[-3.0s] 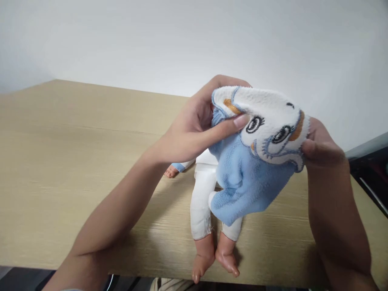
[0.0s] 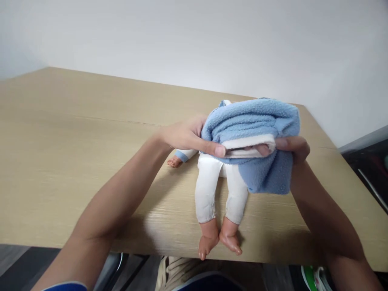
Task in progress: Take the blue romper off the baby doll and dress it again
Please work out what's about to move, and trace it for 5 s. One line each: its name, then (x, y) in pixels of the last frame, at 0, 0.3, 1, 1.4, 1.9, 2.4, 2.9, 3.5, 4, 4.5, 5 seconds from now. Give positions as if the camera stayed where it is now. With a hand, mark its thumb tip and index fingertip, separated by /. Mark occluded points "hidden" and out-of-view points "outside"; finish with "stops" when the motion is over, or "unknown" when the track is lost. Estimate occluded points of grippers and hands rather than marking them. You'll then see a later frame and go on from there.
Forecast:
blue romper with elephant bib: (253, 141) (251, 154) (228, 208) (226, 189) (226, 215) (220, 217) (218, 217) (219, 192) (225, 194) (228, 200) (234, 201)
left hand: (235, 165)/(215, 152) (240, 169)/(231, 150) (219, 214)/(214, 202) (212, 188)/(213, 173) (214, 222)/(212, 205) (207, 227)/(204, 213) (208, 229)/(205, 214) (196, 195)/(197, 185) (203, 203)/(205, 168) (231, 188)/(226, 181) (228, 216)/(233, 203)
right hand: (268, 145)/(241, 149) (246, 181)/(234, 141) (224, 204)/(222, 187) (224, 184)/(225, 179) unknown

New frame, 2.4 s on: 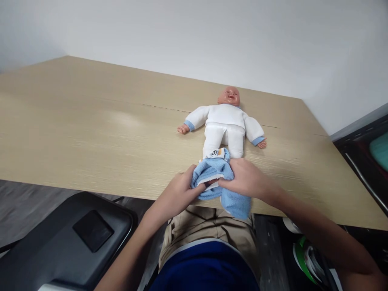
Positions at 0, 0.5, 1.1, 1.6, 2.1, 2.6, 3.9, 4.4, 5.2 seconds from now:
blue romper with elephant bib: (219, 178) (218, 177) (220, 156) (224, 158) (226, 160) (232, 158) (234, 158) (235, 152) (237, 152)
left hand: (209, 181)/(206, 176) (210, 183)/(207, 176) (201, 156)/(201, 152) (206, 161)/(209, 138) (229, 147)/(226, 145) (226, 164)/(231, 161) (211, 169)/(221, 169) (220, 166)/(228, 164) (235, 164)/(239, 162)
right hand: (216, 180)/(221, 176) (215, 181)/(216, 169) (220, 164)/(223, 156) (232, 152)/(229, 142) (237, 153)/(230, 144) (244, 149)/(239, 148) (249, 152)/(242, 154) (251, 163)/(236, 160) (241, 155)/(239, 146)

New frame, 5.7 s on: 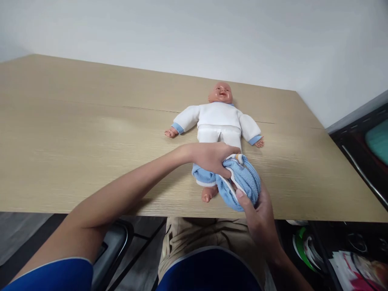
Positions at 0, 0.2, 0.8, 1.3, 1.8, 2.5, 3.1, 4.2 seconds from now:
blue romper with elephant bib: (235, 179) (236, 182) (232, 181) (234, 174) (232, 173) (231, 166) (220, 154) (213, 149)
left hand: (228, 177)/(235, 163) (227, 180)/(234, 162) (225, 182)/(235, 164) (228, 174)/(233, 155) (224, 178)/(231, 153) (225, 172)/(222, 166) (197, 150)/(198, 146) unknown
right hand: (236, 186)/(238, 172) (236, 194)/(243, 185) (236, 191)/(235, 178) (237, 187)/(231, 165) (237, 190)/(236, 175) (243, 176)/(243, 165) (237, 140)/(241, 144) (232, 128)/(233, 132)

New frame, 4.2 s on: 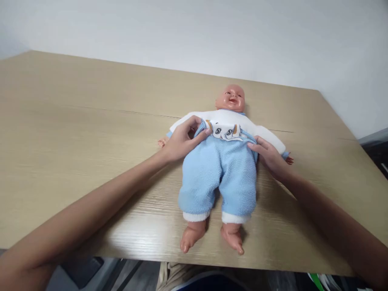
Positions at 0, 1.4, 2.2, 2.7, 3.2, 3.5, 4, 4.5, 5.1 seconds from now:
blue romper with elephant bib: (220, 166) (220, 168) (224, 165) (219, 162) (221, 159) (220, 161) (221, 159) (226, 158) (223, 164)
right hand: (244, 142)/(244, 145) (245, 176)/(241, 155) (249, 152)/(249, 151) (253, 135)/(254, 138) unknown

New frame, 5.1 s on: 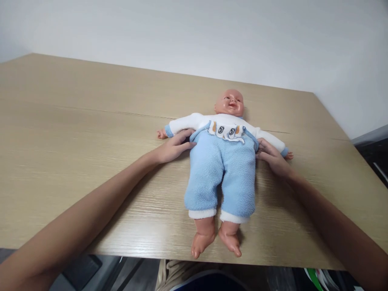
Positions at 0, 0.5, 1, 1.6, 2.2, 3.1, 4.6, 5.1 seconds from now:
blue romper with elephant bib: (222, 165) (227, 160) (225, 158) (228, 160) (225, 165) (222, 166) (223, 168) (222, 165)
left hand: (199, 144)/(197, 143) (205, 146)/(209, 137) (205, 134)/(203, 138) (200, 130)/(205, 134) (196, 126)/(194, 135) (191, 127)/(193, 127) (181, 118)/(182, 124) unknown
right hand: (251, 155)/(252, 150) (248, 153)/(247, 150) (249, 145)/(249, 149) (253, 142)/(251, 145) (254, 137)/(257, 140) unknown

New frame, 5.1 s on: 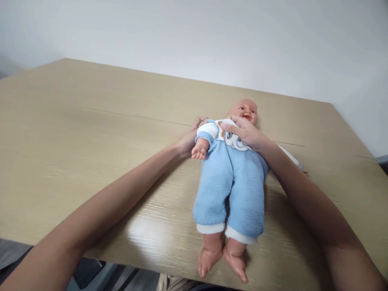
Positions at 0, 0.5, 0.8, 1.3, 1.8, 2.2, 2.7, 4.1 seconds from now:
right hand: (215, 127)/(229, 128) (220, 127)/(228, 126) (222, 125)/(228, 123) (232, 129)/(247, 135) (275, 165)/(279, 153) (290, 165)/(300, 155) (264, 133)/(273, 123) unknown

